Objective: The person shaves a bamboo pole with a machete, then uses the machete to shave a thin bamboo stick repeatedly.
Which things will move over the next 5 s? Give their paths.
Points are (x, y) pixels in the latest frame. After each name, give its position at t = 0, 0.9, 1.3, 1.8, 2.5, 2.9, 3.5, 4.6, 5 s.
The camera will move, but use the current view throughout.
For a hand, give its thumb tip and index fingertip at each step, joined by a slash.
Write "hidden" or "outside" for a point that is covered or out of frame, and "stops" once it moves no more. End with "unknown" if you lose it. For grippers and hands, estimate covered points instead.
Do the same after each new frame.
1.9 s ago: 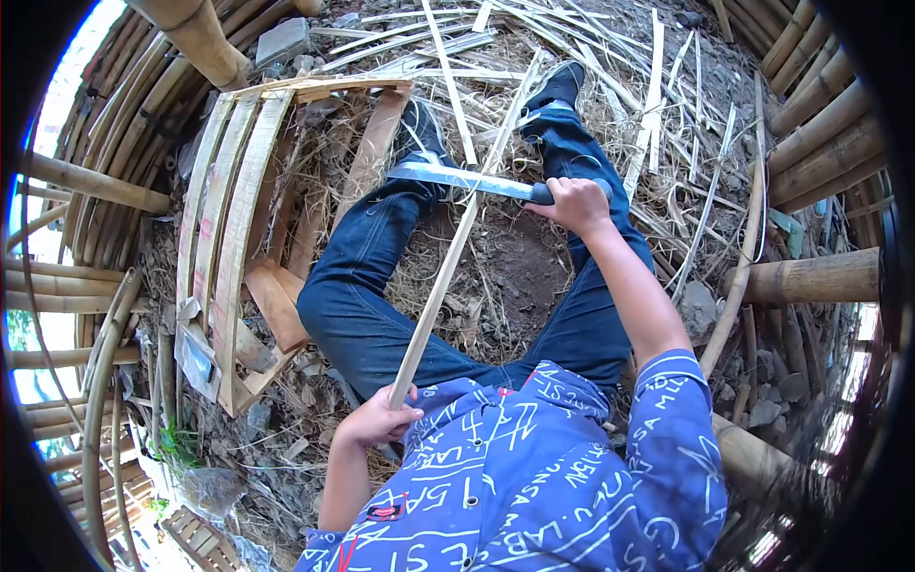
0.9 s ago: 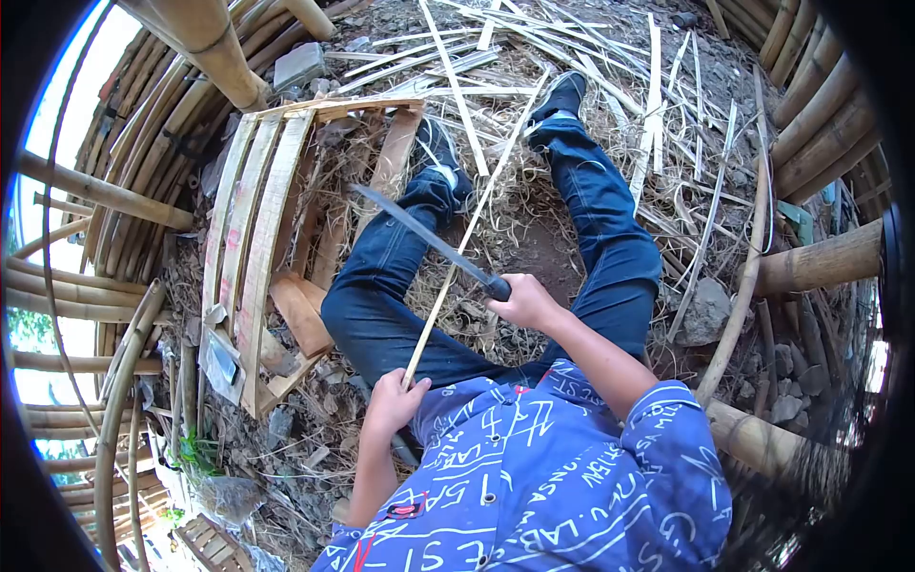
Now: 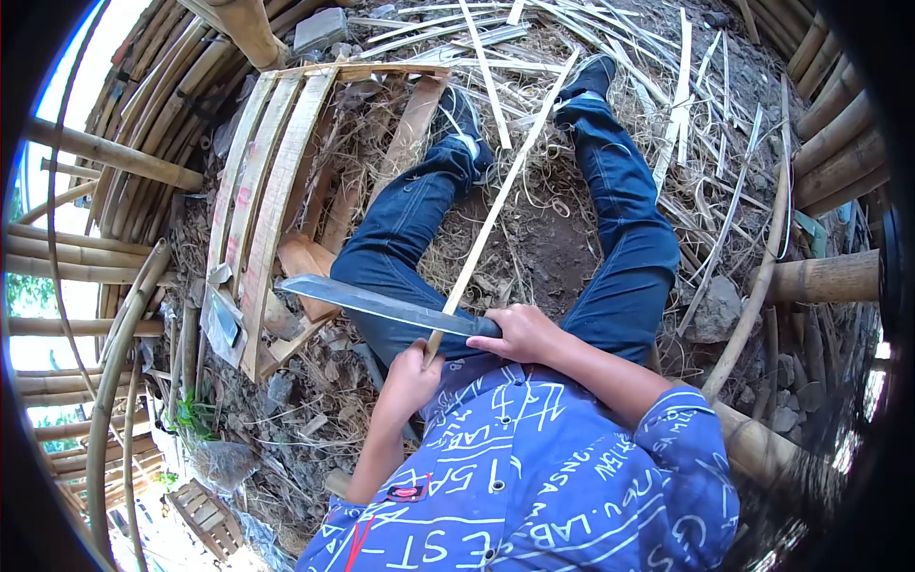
machete with dark handle: (415, 315) (453, 265) (457, 265) (468, 230) (530, 177) (541, 170) (551, 168) (554, 151) (553, 153)
long thin bamboo stick: (496, 209) (491, 213) (488, 213) (485, 215) (486, 190) (497, 186) (508, 186) (502, 183) (499, 186)
left hand: (440, 353)/(431, 349) (433, 349)/(423, 356) (432, 348)/(423, 356) (433, 350)/(422, 360) (421, 349)/(417, 360) (432, 350)/(428, 365) (427, 350)/(427, 365) (429, 344)/(426, 361) (423, 339)/(420, 358)
right hand: (469, 339)/(492, 327) (513, 289)/(540, 279) (517, 289)/(545, 276) (521, 260)/(549, 252) (558, 220)/(588, 225) (577, 209)/(608, 204) (597, 197)/(624, 185) (598, 174)/(627, 164) (592, 170)/(620, 157)

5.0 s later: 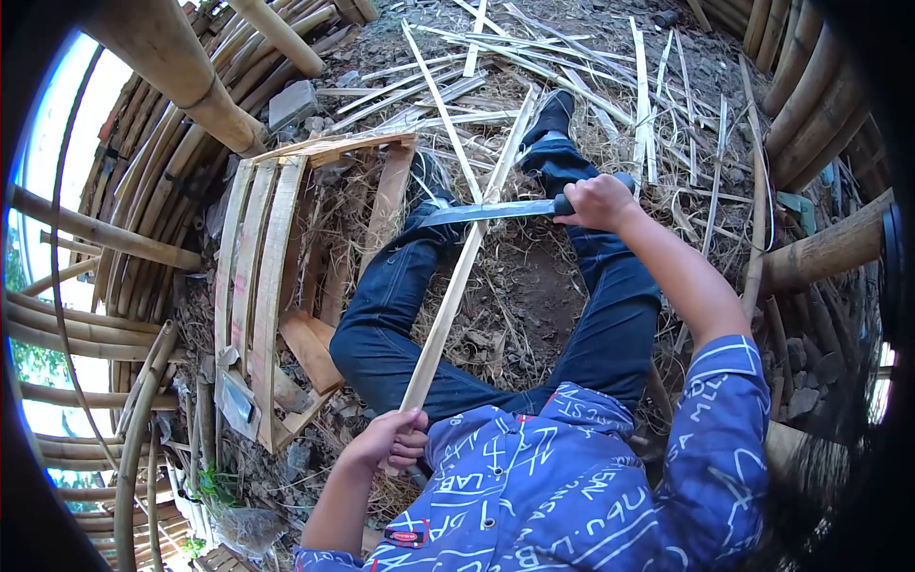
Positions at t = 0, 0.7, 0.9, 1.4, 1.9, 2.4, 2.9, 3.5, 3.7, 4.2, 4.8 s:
machete with dark handle: (518, 209) (486, 238) (484, 242) (540, 184) (486, 243) (486, 289) (509, 222) (511, 224) (509, 226) (492, 284) (527, 197)
long thin bamboo stick: (467, 255) (463, 257) (462, 258) (458, 261) (459, 268) (472, 262) (472, 265) (472, 272) (469, 271) (469, 269) (463, 275)
left hand: (417, 405)/(416, 423) (422, 404)/(417, 418) (419, 403)/(416, 418) (415, 415)/(411, 429) (417, 424)/(414, 437) (421, 427)/(420, 438) (429, 439)/(424, 447) (421, 435)/(425, 445) (421, 433)/(424, 444) (428, 424)/(426, 433) (424, 430)/(424, 439)
right hand: (558, 218)/(583, 198) (529, 263)/(555, 246) (529, 264)/(550, 242) (568, 220)/(600, 216) (529, 269)/(558, 253) (553, 311)/(572, 282) (553, 251)/(584, 234) (551, 249)/(581, 240) (549, 254)/(578, 244) (542, 302)/(568, 279) (570, 239)/(594, 226)

